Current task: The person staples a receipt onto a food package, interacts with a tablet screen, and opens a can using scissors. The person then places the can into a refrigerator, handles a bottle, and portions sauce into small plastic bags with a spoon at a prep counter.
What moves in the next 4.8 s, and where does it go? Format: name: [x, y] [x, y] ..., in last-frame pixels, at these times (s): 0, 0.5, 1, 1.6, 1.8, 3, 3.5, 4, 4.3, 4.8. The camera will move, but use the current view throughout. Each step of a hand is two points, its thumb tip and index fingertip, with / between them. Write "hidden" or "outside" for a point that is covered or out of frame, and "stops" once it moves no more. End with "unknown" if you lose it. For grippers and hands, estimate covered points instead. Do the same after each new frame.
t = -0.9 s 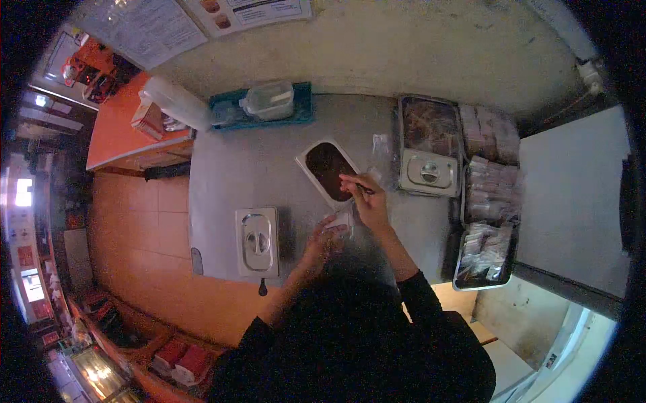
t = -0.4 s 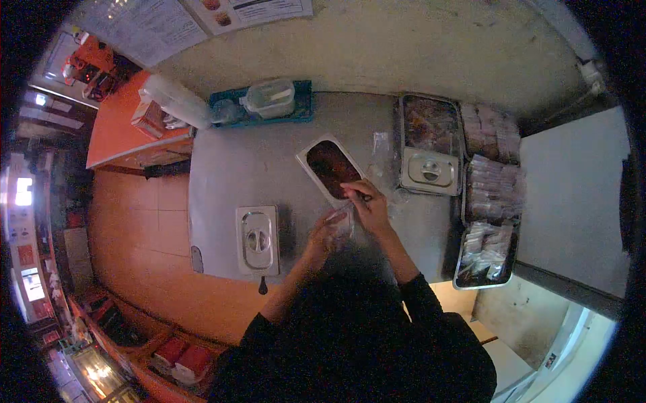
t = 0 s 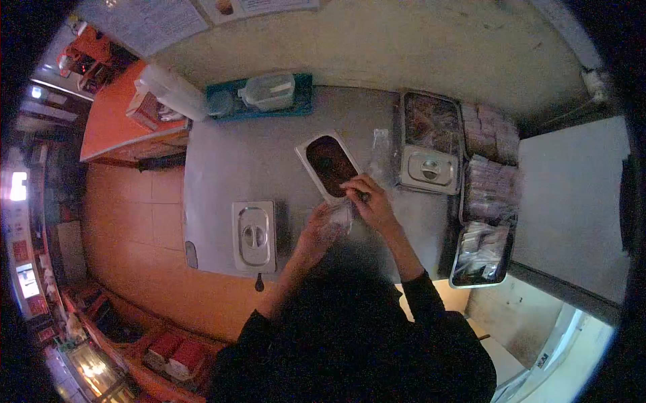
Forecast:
black long-handled spoon: [353, 190] [348, 193] [343, 185] [349, 182] [355, 181] [358, 176] [359, 160] [307, 141] [255, 148] [310, 130]
small clear plastic bag: [329, 228] [308, 222] [319, 232] [318, 236] [322, 236] [282, 193] [304, 168] [314, 177] [308, 186] [312, 177]
left hand: [323, 217]/[326, 205] [298, 215]/[309, 200] [322, 229]/[323, 209] [300, 223]/[321, 216] [328, 245]/[324, 222] [295, 194]/[286, 179] [301, 166]/[301, 155] [319, 177]/[319, 168] [311, 180]/[313, 171] [303, 176]/[305, 164]
right hand: [350, 190]/[346, 184] [344, 195]/[342, 188] [338, 188]/[338, 189] [344, 184]/[341, 188] [366, 170]/[356, 178] [391, 170]/[377, 172] [393, 149]/[379, 154] [300, 127]/[314, 133] [255, 158]/[274, 151] [304, 104]/[318, 118]

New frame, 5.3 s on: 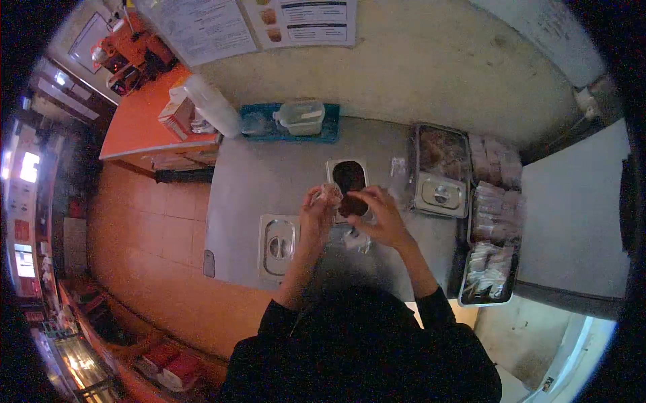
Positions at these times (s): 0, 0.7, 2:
black long-handled spoon: [344, 210] [354, 224] [354, 224]
small clear plastic bag: [329, 194] [348, 208] [379, 235]
left hand: [325, 196]/[323, 189] [339, 213]/[342, 210] [380, 242]/[377, 237]
right hand: [353, 207]/[357, 192] [360, 210]/[357, 206] [401, 229]/[402, 228]

